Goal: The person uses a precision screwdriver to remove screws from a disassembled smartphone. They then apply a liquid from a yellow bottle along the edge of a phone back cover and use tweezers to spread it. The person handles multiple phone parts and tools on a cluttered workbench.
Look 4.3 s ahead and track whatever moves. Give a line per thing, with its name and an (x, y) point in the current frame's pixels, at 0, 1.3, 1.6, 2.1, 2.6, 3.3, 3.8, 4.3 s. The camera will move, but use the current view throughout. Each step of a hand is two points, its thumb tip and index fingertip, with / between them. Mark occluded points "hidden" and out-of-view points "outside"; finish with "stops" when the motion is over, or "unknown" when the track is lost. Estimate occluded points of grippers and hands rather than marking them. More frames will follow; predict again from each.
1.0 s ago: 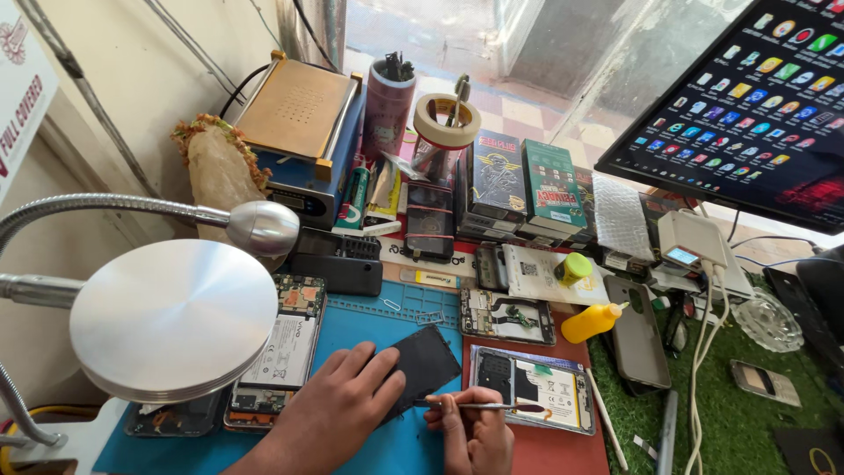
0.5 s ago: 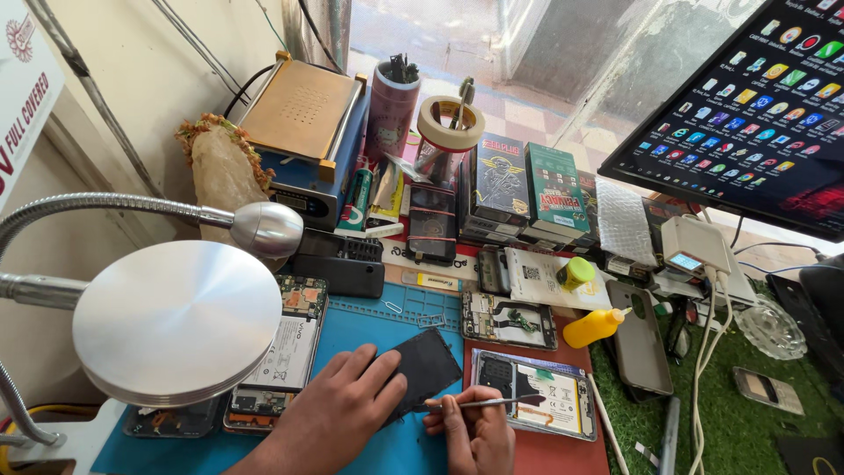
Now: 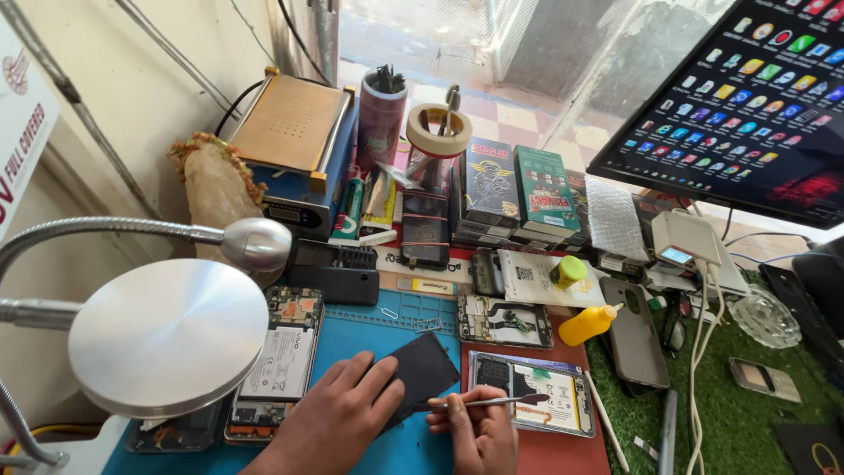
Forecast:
thin metal pry tool: (483, 402) (480, 408) (473, 410) (472, 409) (472, 410) (465, 412) (477, 406) (475, 410)
right hand: (456, 395)/(461, 396) (453, 403)/(457, 402) (444, 408)/(450, 406) (446, 405)/(453, 403) (445, 408)/(451, 404) (440, 410)/(448, 404) (444, 404)/(451, 401) (446, 406)/(453, 402)

